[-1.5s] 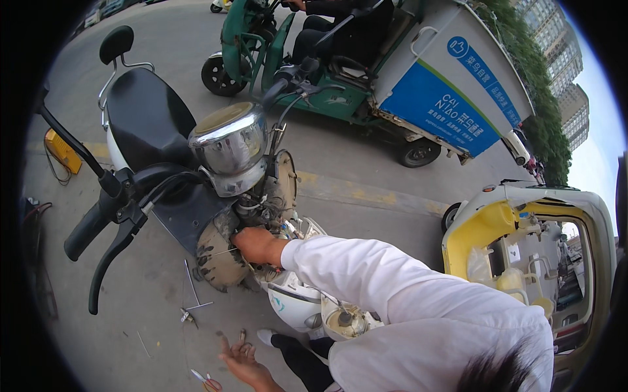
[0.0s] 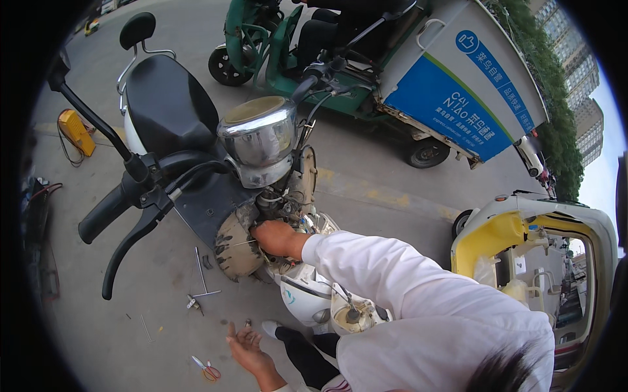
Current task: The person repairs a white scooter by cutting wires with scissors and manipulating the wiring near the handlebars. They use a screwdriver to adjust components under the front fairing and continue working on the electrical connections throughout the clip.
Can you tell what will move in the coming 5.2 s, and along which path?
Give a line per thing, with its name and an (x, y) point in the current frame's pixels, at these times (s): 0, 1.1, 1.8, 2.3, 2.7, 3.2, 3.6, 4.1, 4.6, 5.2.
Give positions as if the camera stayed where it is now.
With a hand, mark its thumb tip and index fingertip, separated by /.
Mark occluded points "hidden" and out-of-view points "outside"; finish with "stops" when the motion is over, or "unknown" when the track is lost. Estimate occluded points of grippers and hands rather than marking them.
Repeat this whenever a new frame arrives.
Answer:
small screwdriver with pink-red handle: (249, 242) (248, 241) (596, 246) hidden hidden outside outside outside outside outside
left hand: (226, 338)/(231, 324) (233, 351)/(235, 335) unknown
right hand: (264, 240)/(261, 238) (261, 239)/(256, 236) (606, 239)/(604, 200) unknown

